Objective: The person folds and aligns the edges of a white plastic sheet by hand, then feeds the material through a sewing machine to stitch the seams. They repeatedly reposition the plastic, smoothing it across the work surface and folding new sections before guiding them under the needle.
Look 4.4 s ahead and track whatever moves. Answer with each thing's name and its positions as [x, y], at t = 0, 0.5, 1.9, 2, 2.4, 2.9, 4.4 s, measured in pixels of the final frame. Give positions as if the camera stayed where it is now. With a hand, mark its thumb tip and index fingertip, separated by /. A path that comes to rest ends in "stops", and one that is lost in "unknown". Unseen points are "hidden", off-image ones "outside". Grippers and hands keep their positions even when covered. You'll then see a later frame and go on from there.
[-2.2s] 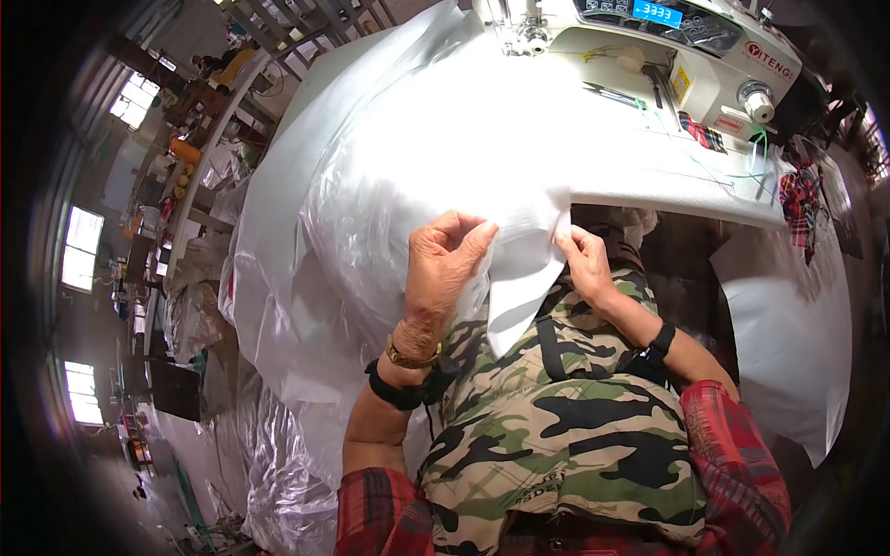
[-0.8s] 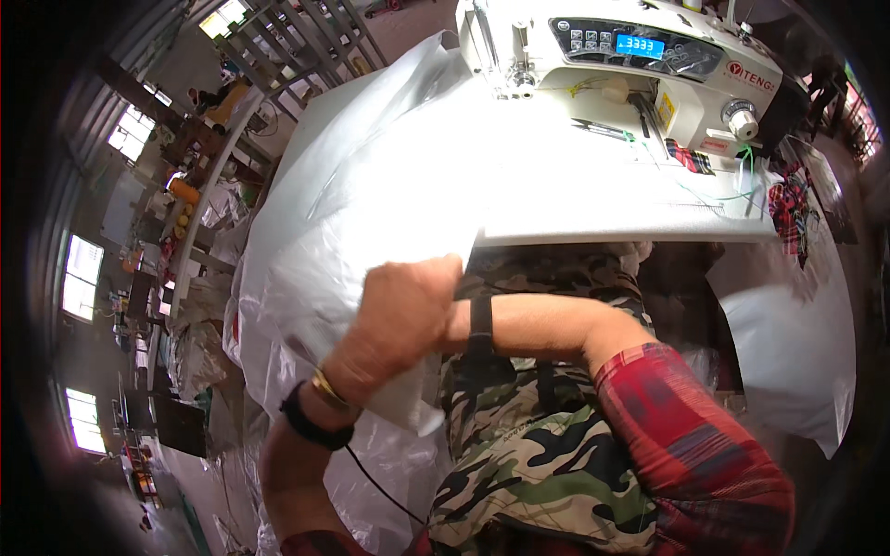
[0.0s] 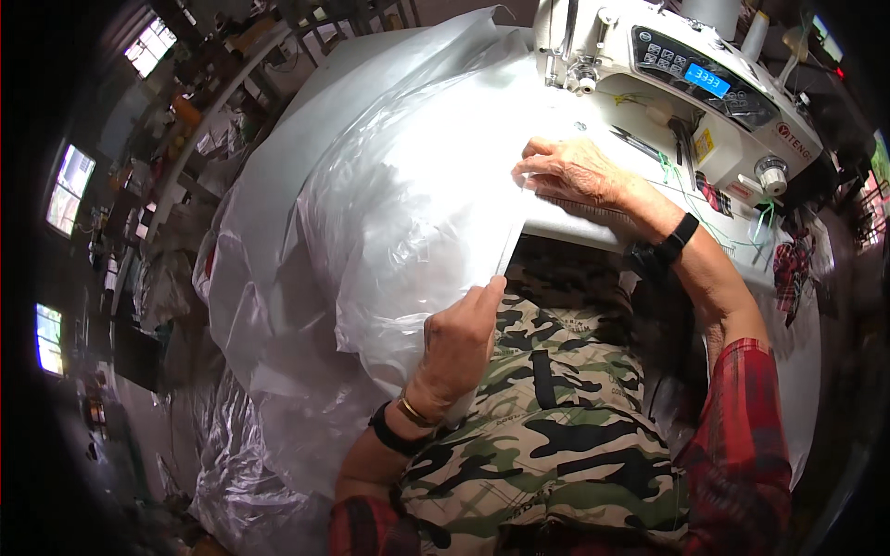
white plastic sheet with clear liner: [410, 222] [428, 194] [422, 197] [421, 191] [433, 183] [447, 172] [446, 168]
left hand: [491, 312]/[500, 286] [495, 305]/[510, 283] [573, 358]/[583, 333] [547, 360]/[556, 342] [519, 343]/[527, 324] [429, 259]/[419, 235] [419, 190]/[402, 211]
right hand: [534, 186]/[520, 174] [530, 166]/[542, 146] [553, 155]/[555, 141] [552, 160]/[555, 135] [549, 274]/[543, 271] [591, 250]/[596, 243] [553, 185]/[543, 193]

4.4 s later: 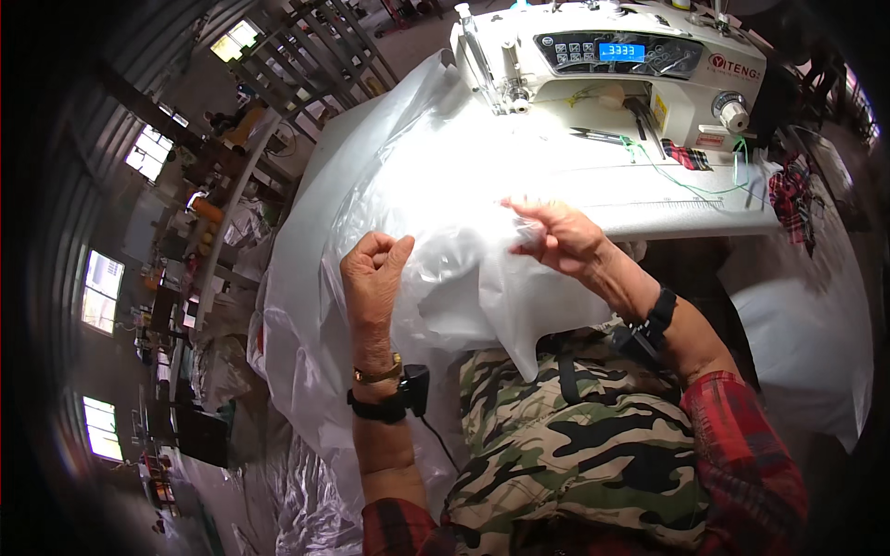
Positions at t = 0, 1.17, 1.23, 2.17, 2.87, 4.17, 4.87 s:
white plastic sheet with clear liner: [424, 215] [454, 265] [455, 262] [462, 255] [457, 257] [456, 247] [464, 242]
left hand: [408, 239]/[400, 259] [583, 300]/[584, 293] [579, 299]/[577, 294] [585, 339]/[571, 280] [562, 319]/[557, 319] [573, 333]/[584, 316] [576, 342]/[585, 325]
right hand: [519, 201]/[514, 211] [594, 317]/[593, 328] [596, 318]/[596, 327] [598, 293]/[590, 281] [586, 295]/[579, 285] [594, 297]/[585, 313] [588, 297]/[571, 308]

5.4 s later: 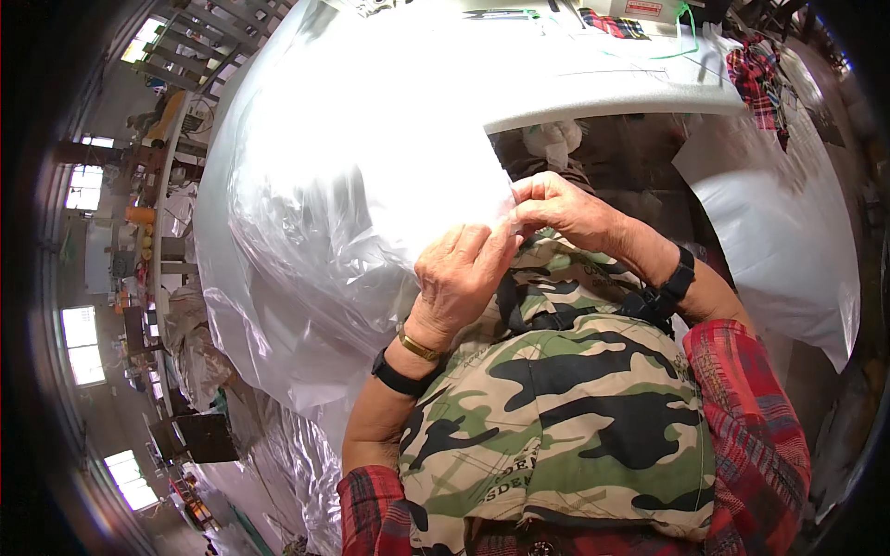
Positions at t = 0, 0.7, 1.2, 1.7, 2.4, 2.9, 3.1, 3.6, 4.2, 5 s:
white plastic sheet with clear liner: [341, 167] [340, 169] [343, 166] [325, 178] [321, 190] [324, 197] [322, 188] [319, 175] [316, 182] [309, 134]
left hand: [511, 242]/[509, 227] [448, 249]/[441, 229] [474, 284]/[472, 276] [493, 276]/[504, 225] [461, 223]/[467, 214] [460, 233]/[466, 224] [456, 236]/[471, 229] [470, 265]/[469, 231] [450, 242]/[453, 243] [424, 212]/[430, 211]
right hand: [506, 211]/[496, 225] [499, 208]/[497, 226] [504, 216]/[524, 236] [492, 201]/[507, 237] [475, 238]/[501, 251] [479, 257]/[501, 241] [453, 208]/[466, 232] [454, 211]/[459, 234] [448, 259]/[437, 243] [419, 85]/[419, 67]

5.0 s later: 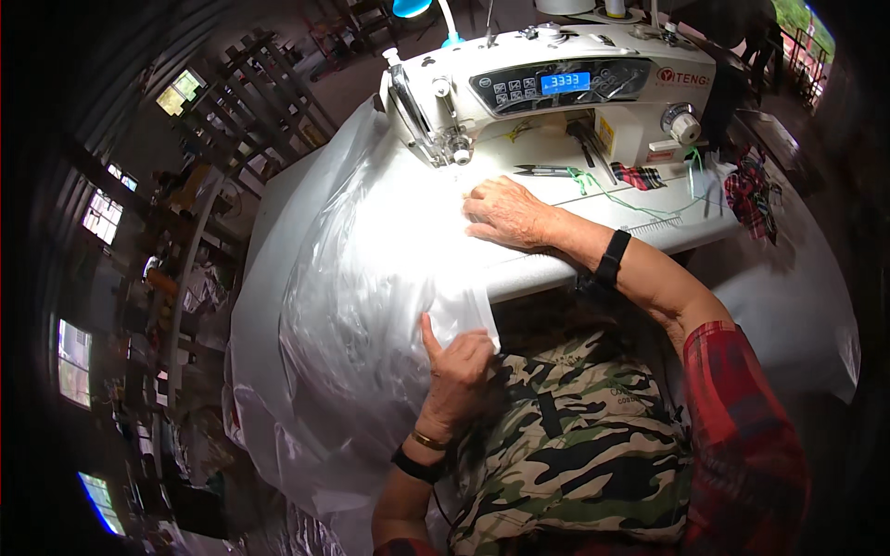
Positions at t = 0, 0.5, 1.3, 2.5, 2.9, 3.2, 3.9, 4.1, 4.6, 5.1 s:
white plastic sheet with clear liner: [375, 271] [360, 273] [361, 267] [332, 277] [330, 280] [331, 278] [357, 284] [389, 310] [415, 310] [394, 292]
thread snips with green string: [545, 170] [545, 170] [545, 170] [475, 190] [465, 184] [483, 192] [548, 176] stops
left hand: [484, 353]/[490, 353] [467, 268]/[467, 272] [457, 213]/[456, 212] [403, 222]/[399, 220] [404, 221]/[400, 219] [403, 219]/[399, 216] [490, 216]/[483, 218] [440, 244]/[432, 227] [321, 328]/[303, 325] [230, 381]/[203, 371]
right hand: [473, 234]/[473, 216] [473, 239]/[469, 220] [474, 221]/[471, 213] [468, 206]/[481, 203] [461, 207]/[465, 199] [500, 201]/[503, 201] [456, 309]/[465, 284] [521, 261]/[508, 249] [592, 261]/[577, 247] [539, 260]/[523, 258]

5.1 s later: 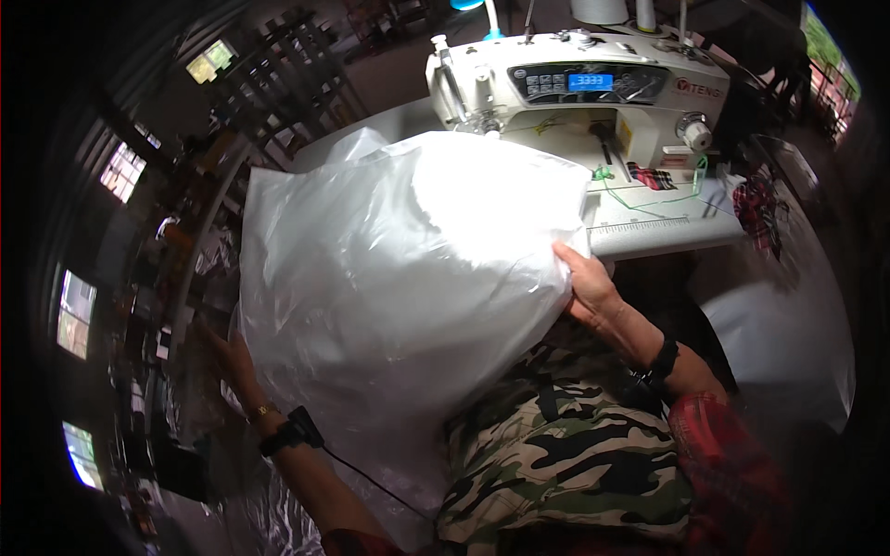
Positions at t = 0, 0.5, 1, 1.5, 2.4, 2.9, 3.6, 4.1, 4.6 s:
white plastic sheet with clear liner: [403, 264] [416, 278] [380, 299] [366, 301] [381, 269] [386, 267] [393, 268] [429, 287] [429, 287]
left hand: [226, 341]/[200, 329] [383, 239]/[366, 230] [342, 266]/[323, 260] [476, 200]/[464, 192] [452, 206]/[433, 184] [453, 205]/[434, 183] [453, 203]/[435, 181] [515, 239]/[558, 219] [658, 402]/[672, 402]
right hand: [547, 245]/[531, 243] [591, 256]/[585, 240] [484, 235]/[500, 187] [492, 235]/[504, 205] [694, 294]/[707, 278] [709, 326]/[734, 293] [714, 311]/[720, 309] [739, 302]/[744, 307] [724, 299]/[731, 308]

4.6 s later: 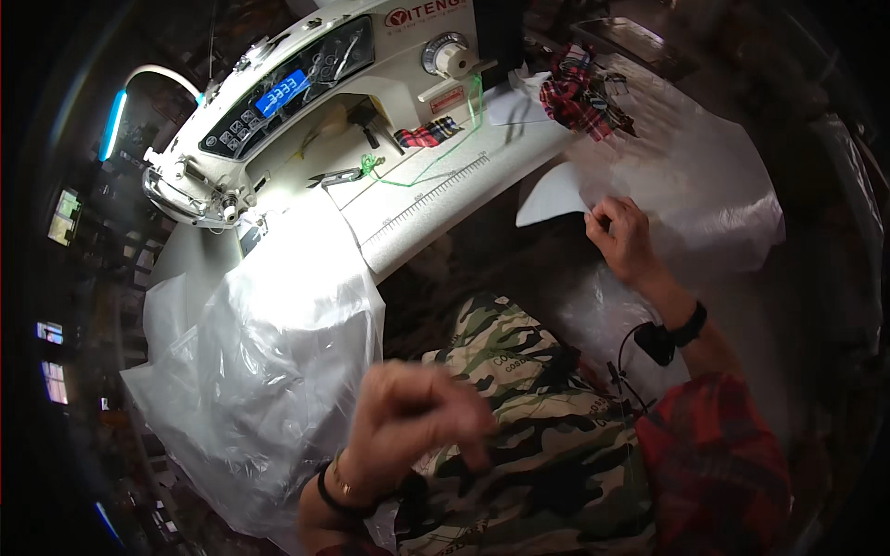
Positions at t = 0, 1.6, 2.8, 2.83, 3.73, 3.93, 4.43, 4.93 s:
white woven plastic sheet: [674, 202] [529, 249] [486, 310] [493, 308] [362, 310] [359, 340] [338, 299] [321, 317]
white woven plastic sheet: hidden hidden hidden hidden [667, 342] [673, 313] [688, 252] [798, 170]
left hand: [469, 453]/[499, 438] [523, 280]/[503, 300] [527, 310]/[513, 312] [531, 314]/[518, 311] [164, 404]/[170, 409] [153, 465]/[160, 459] [172, 404]/[187, 396] [160, 423]/[182, 410]
right hand: [583, 215]/[598, 221] [524, 302]/[535, 265] [527, 321]/[546, 315] [533, 319]/[551, 315] [819, 203]/[822, 202] [816, 177]/[818, 177] [868, 186]/[871, 195] [843, 138]/[844, 135]

